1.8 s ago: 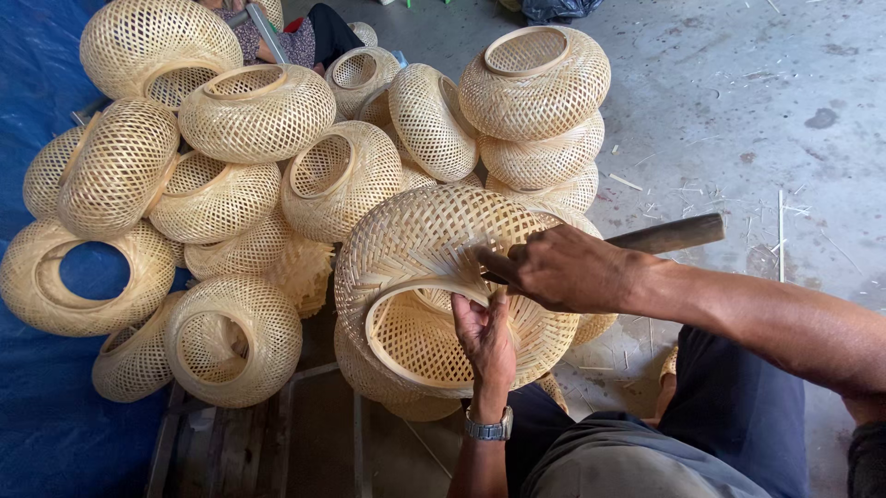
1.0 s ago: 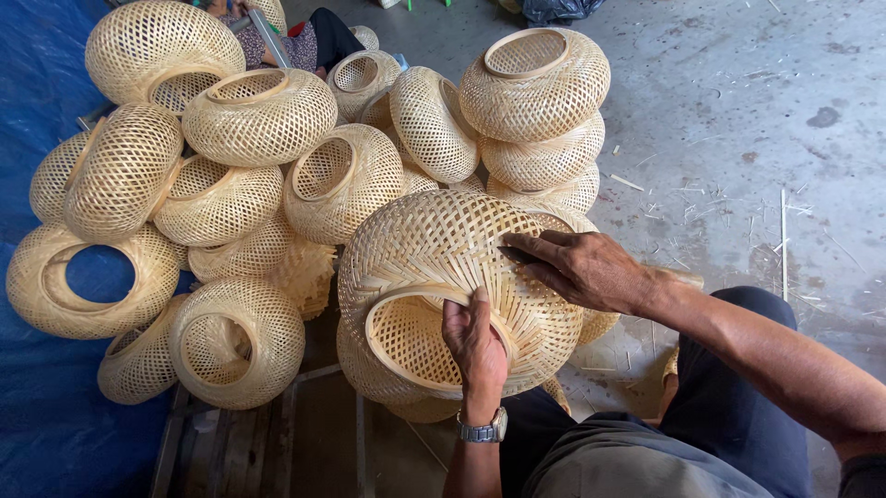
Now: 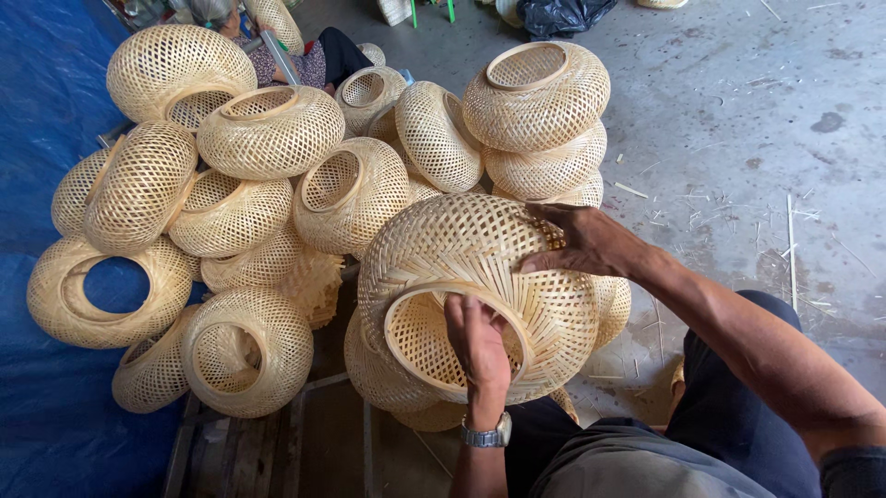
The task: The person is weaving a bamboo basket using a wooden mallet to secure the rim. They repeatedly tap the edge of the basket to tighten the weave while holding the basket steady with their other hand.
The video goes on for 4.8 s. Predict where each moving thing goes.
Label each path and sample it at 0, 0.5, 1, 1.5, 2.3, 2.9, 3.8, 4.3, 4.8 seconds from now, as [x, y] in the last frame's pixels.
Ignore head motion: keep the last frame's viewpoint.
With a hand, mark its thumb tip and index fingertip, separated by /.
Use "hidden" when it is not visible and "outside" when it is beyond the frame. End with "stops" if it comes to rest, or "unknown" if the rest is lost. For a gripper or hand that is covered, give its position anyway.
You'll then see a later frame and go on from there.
round woven bamboo basket: [476, 297] [447, 289] [437, 294] [445, 306] [447, 306] [454, 303] [474, 303] [458, 303] [454, 303]
wooden-handled knife: [595, 256] [608, 303] hidden hidden [649, 388] [593, 289] [576, 263] [640, 273] [610, 300]
left hand: [470, 301]/[474, 292] [485, 289]/[459, 263] [512, 295]/[495, 274] [493, 316]/[486, 296] [495, 307]/[495, 299] [505, 313]/[499, 299] [507, 318]/[508, 307] [502, 307]/[502, 313] [510, 307]/[503, 293]
right hand: [530, 275]/[530, 207] [533, 300]/[546, 229] [526, 290]/[540, 214] [517, 304]/[530, 235] [623, 335]/[603, 337] [551, 319]/[525, 292] [538, 320]/[511, 305] [564, 266]/[543, 242] [548, 310]/[533, 266]

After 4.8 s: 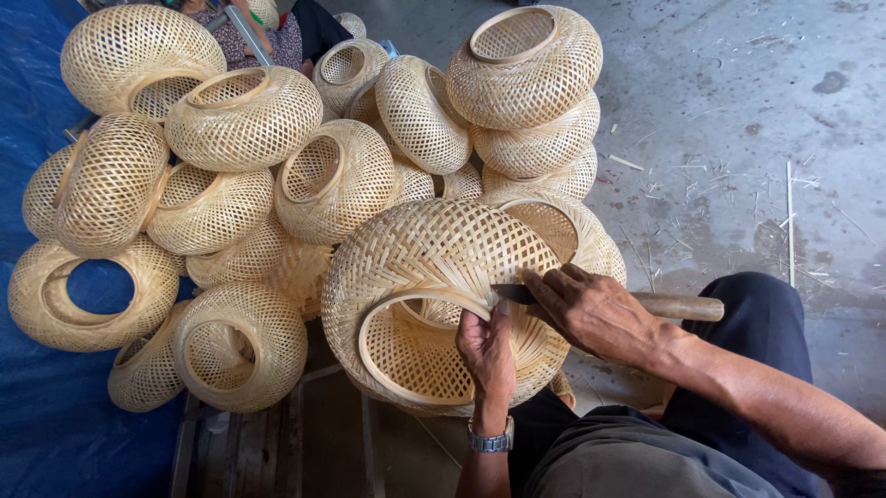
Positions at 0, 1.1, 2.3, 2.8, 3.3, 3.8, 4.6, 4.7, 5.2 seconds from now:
round woven bamboo basket: [444, 304] [443, 305] [441, 304] [439, 307] [445, 304] [467, 300] [475, 301] stops
wooden-handled knife: [609, 300] [618, 290] [609, 280] [603, 288] [602, 261] [558, 237] [554, 244] stops
left hand: [504, 307]/[496, 292] [508, 303]/[507, 301] [497, 303]/[498, 306] [492, 302]/[495, 297] [481, 306]/[483, 299] [480, 309]/[491, 319] [481, 309]/[494, 322] [484, 312]/[497, 317] [495, 316]/[496, 322]
right hand: [543, 311]/[527, 265] [528, 312]/[531, 288] [538, 301]/[514, 278] [538, 299]/[508, 274] [531, 305]/[518, 258] [518, 297]/[482, 281] [512, 309]/[492, 290] [516, 307]/[490, 288] [519, 309]/[487, 296]

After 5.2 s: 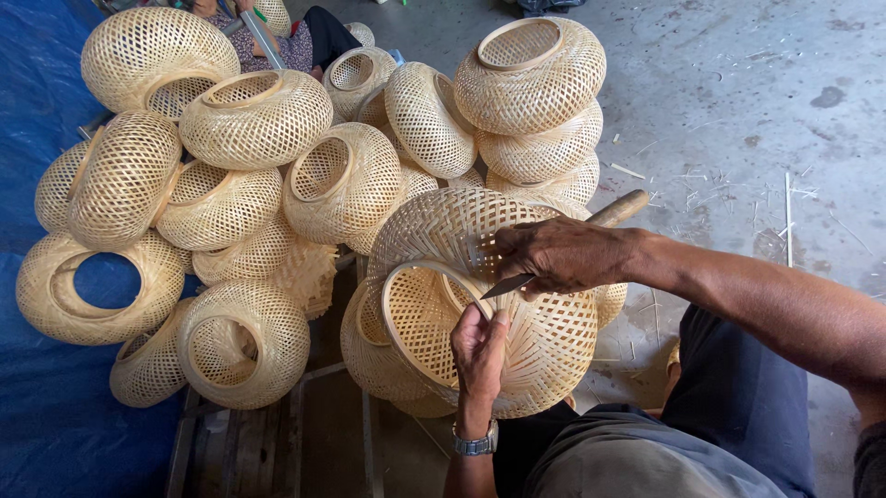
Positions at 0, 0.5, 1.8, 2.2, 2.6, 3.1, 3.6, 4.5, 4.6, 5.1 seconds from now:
round woven bamboo basket: [482, 302] [480, 301] [451, 294] [452, 295] [452, 295] [452, 297] [452, 298] [447, 297] stops
wooden-handled knife: [565, 248] [584, 247] [587, 348] [576, 365] [578, 360] [572, 362] [587, 353] [572, 342] stops
left hand: [502, 314]/[503, 321] [508, 299]/[504, 307] [483, 294]/[477, 273] [485, 295]/[474, 273] [482, 296]/[476, 275] [482, 299]/[476, 276] [472, 306]/[457, 278] [511, 310]/[503, 289] [510, 311]/[501, 288] [512, 315]/[495, 286]
right hand: [527, 305]/[496, 292] [540, 261]/[533, 215] [537, 343]/[510, 286] [526, 363]/[511, 285] [530, 356]/[513, 283] [528, 360]/[507, 284] [543, 357]/[508, 293] [524, 336]/[505, 274] [523, 337]/[504, 272] [516, 340]/[496, 270]

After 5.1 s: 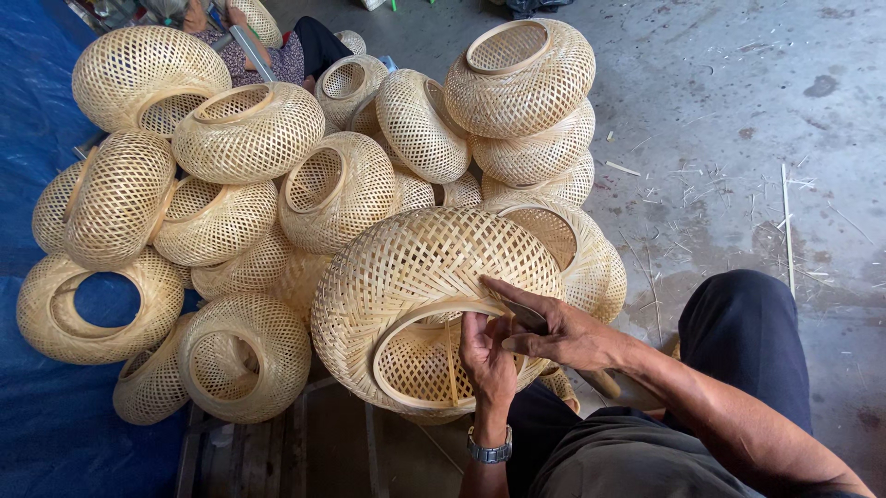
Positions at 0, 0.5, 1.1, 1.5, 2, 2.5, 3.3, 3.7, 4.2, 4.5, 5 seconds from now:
wooden-handled knife: [561, 347] [562, 351] [556, 346] [562, 350] [567, 369] [565, 348] [574, 342] [625, 336] stops
left hand: [504, 322]/[486, 293] [499, 321]/[487, 296] [479, 316]/[477, 299] [486, 313]/[476, 298] [493, 312]/[477, 295] [482, 305]/[487, 302] [489, 311]/[495, 314] [485, 318]/[481, 299] [515, 315]/[481, 291] stops
right hand: [507, 348]/[484, 279] [524, 343]/[486, 284] [512, 337]/[475, 285] [519, 336]/[480, 293] [527, 349]/[490, 296] [525, 334]/[484, 296] [527, 326]/[491, 295] [575, 302]/[557, 290] [555, 325]/[550, 309] [534, 317]/[550, 311] [540, 318]/[559, 316]

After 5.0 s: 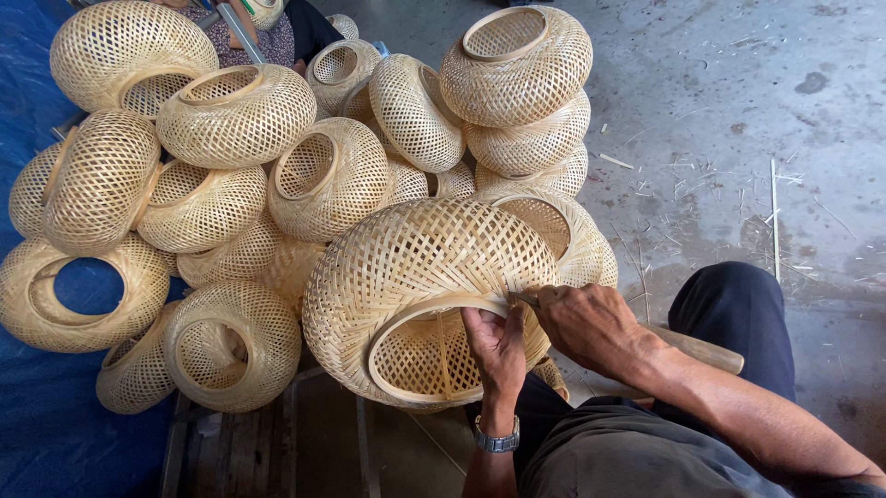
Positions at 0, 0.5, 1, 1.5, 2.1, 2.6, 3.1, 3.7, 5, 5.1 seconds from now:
wooden-handled knife: [627, 329] [624, 332] [615, 329] [605, 308] hidden hidden hidden [583, 344] [597, 304] [596, 304]
left hand: [518, 309]/[485, 283] [521, 312]/[479, 284] [522, 310]/[489, 286] [507, 306]/[473, 281] [475, 307]/[473, 293] [478, 304]/[481, 290] [479, 306]/[478, 290] [475, 307]/[474, 291] stops
right hand: [541, 309]/[559, 307] [535, 310]/[546, 303] [535, 309]/[542, 305] [546, 290]/[552, 275] [535, 298]/[536, 249] [536, 304]/[543, 250] [542, 307]/[538, 257] [523, 348]/[498, 304] [523, 339]/[490, 301] [521, 341]/[487, 300]

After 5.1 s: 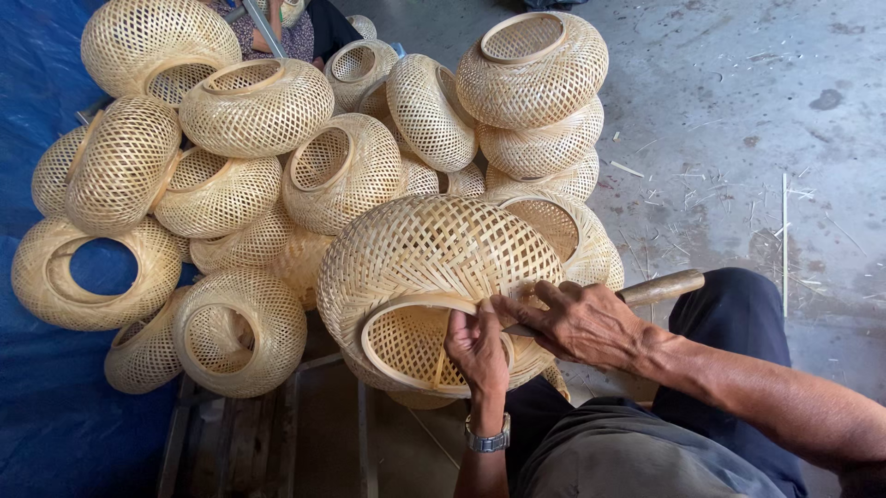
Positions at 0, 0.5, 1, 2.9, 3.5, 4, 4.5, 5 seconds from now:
round woven bamboo basket: [440, 295] [448, 296] [449, 289] hidden [532, 229] [509, 247] [498, 277] [475, 260]
wooden-handled knife: [605, 303] [593, 317] [639, 339] [640, 311] [630, 310] [619, 314] [641, 317] [625, 300]
right hand: [528, 337]/[496, 295] [533, 340]/[502, 305] [597, 285]/[584, 287] [606, 298]/[583, 286] [593, 303]/[568, 286] [578, 310]/[560, 301] [589, 309]/[570, 289] [588, 285]/[554, 267]

